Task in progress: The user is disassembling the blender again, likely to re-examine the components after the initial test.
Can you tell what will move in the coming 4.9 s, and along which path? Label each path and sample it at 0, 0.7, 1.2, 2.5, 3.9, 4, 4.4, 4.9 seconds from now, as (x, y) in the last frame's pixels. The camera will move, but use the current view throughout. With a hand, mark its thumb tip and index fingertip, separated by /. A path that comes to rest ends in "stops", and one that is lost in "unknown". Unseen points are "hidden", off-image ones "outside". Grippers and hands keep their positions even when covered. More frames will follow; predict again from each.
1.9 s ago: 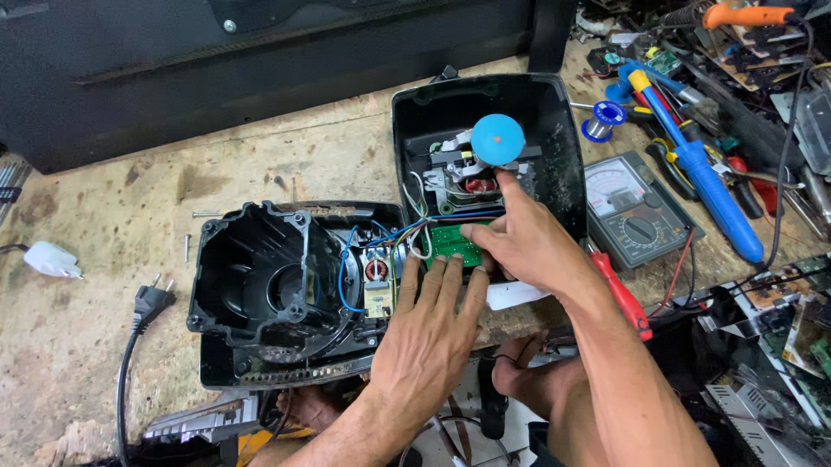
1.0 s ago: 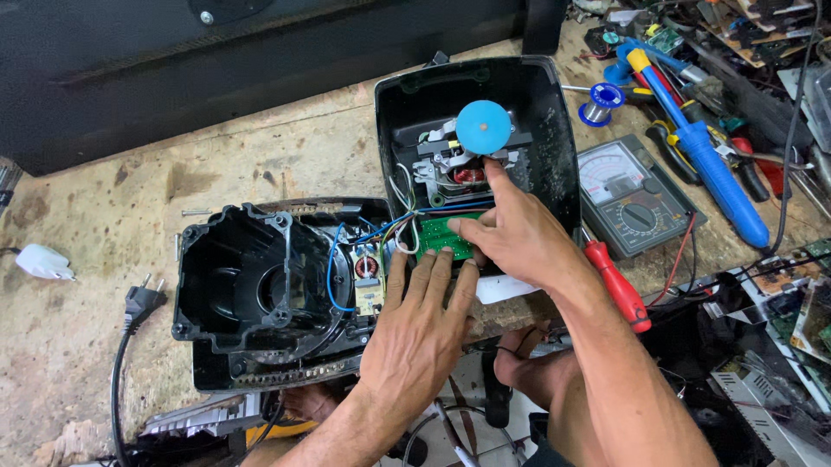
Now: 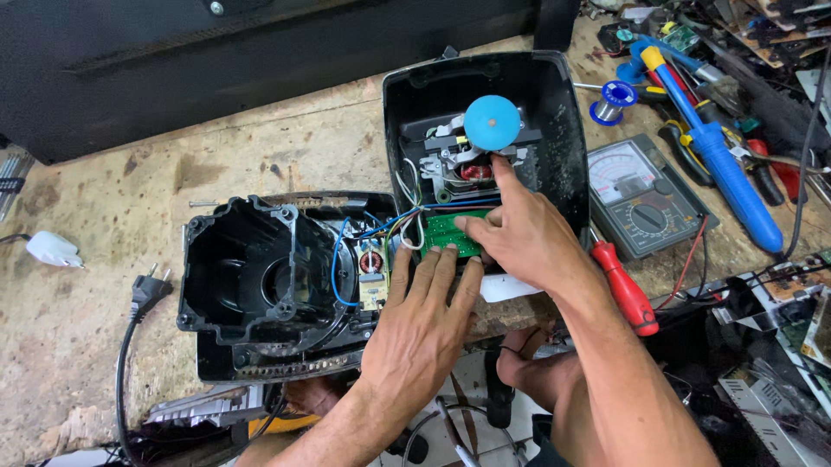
right hand: (458, 220)/(485, 157) (455, 222)/(494, 157) (455, 214)/(465, 179) (461, 224)/(482, 155) stops

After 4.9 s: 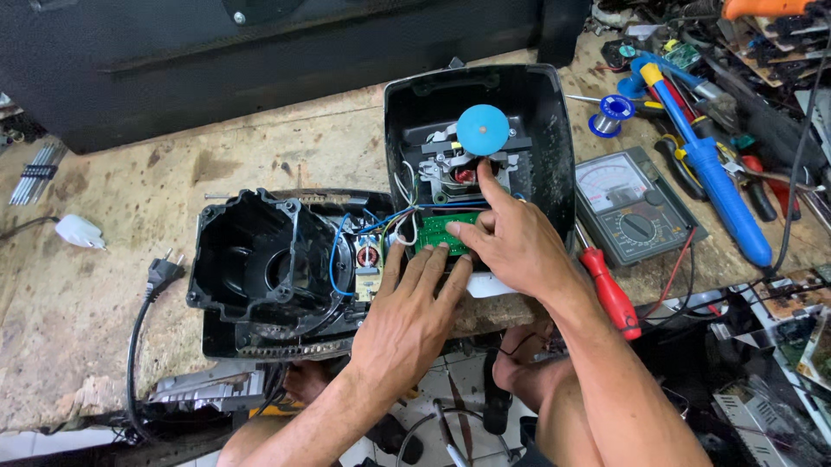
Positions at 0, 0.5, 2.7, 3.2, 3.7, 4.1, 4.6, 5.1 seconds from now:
left hand: (452, 297)/(465, 258) (449, 291)/(460, 257) (599, 383)/(627, 381) (588, 402)/(596, 390) (481, 348)/(507, 326) (475, 325)/(490, 307) (477, 326)/(487, 310) (479, 328)/(482, 318)
right hand: (451, 223)/(479, 158) (453, 225)/(479, 158) (451, 219)/(476, 151) (326, 414)/(307, 370) (560, 180)/(580, 145) (539, 178)/(535, 155) (549, 188)/(545, 162) (549, 196)/(548, 170)

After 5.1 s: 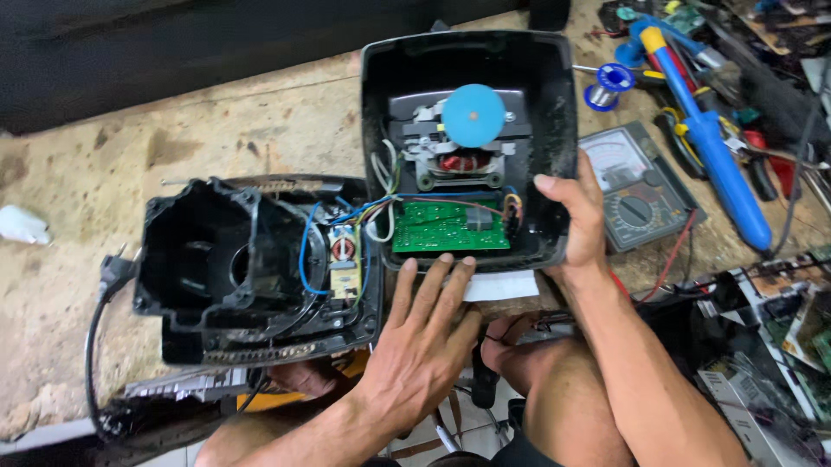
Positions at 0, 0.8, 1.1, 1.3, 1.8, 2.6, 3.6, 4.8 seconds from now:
black blender housing with motor: (469, 150) (472, 150) (468, 153) (466, 152) (471, 154) (456, 120) (490, 150) (498, 124)
black blender base with power cord: (262, 270) (262, 270) (262, 270) (262, 270) (261, 285) (250, 267) (274, 267) (175, 300)
left hand: (468, 327)/(471, 316) (463, 326)/(464, 311) (466, 342)/(472, 322) (413, 346)/(427, 327) (158, 253)/(165, 226) (165, 270)/(170, 248) (174, 245)/(163, 219) (356, 120)/(311, 53)
right hand: (543, 181)/(542, 151) (542, 180)/(540, 141) (548, 195)/(548, 152) (547, 194)/(551, 147) (547, 197)/(556, 149) (522, 172)/(546, 91) (522, 204)/(565, 110) (524, 168)/(548, 98)

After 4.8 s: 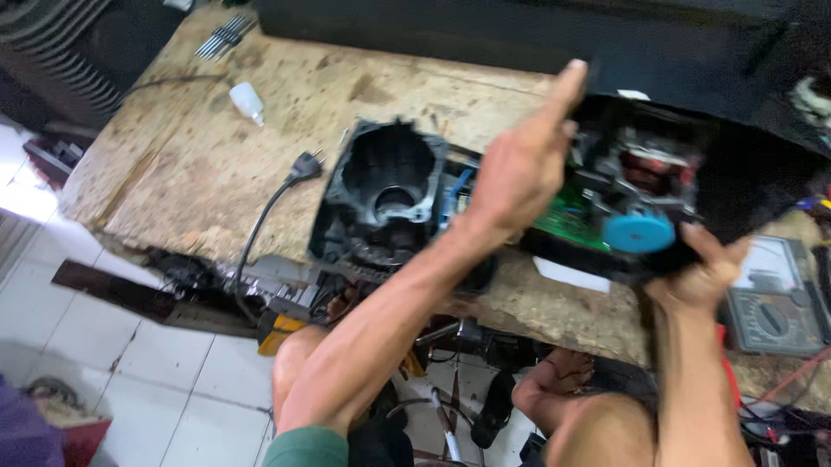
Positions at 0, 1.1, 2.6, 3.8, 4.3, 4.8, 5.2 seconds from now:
black blender housing with motor: (662, 184) (590, 129) (585, 132) (584, 134) (590, 138) stops
left hand: (569, 129)/(574, 65) (491, 122)/(495, 49) (486, 138)/(498, 66) (478, 149)/(493, 71) stops
right hand: (684, 229)/(734, 178) (637, 158)/(641, 126) (636, 162)/(637, 143) (635, 163)/(635, 141) (650, 194)/(656, 197) (580, 215)/(584, 206) (580, 219)/(588, 205)

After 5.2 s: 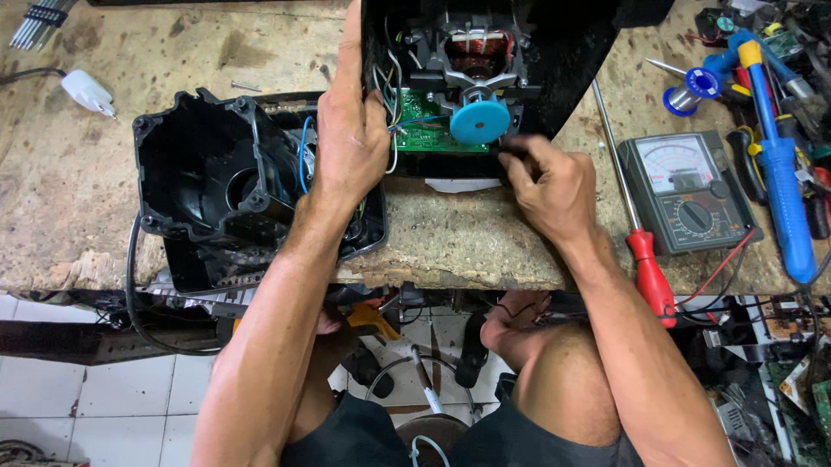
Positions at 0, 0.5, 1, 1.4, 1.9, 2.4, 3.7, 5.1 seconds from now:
black blender housing with motor: (483, 69) (482, 67) (484, 67) (469, 66) (466, 64) (477, 66) (484, 62) (483, 62)
right hand: (501, 159)/(507, 141) (499, 158)/(499, 139) (497, 159)/(508, 125) (487, 160)/(511, 114) (484, 159)/(516, 108) (494, 155)/(516, 103) (498, 161)/(499, 144) (504, 138)/(510, 135)

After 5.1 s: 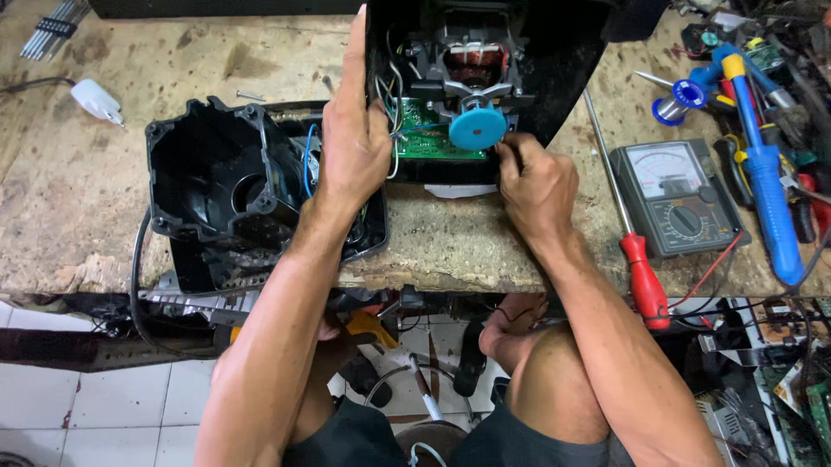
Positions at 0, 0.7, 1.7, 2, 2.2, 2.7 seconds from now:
right hand: (501, 147)/(506, 144) (495, 149)/(501, 147) (460, 190)/(456, 155) (454, 197)/(453, 151) (480, 170)/(478, 162) (582, 70)/(554, 76)

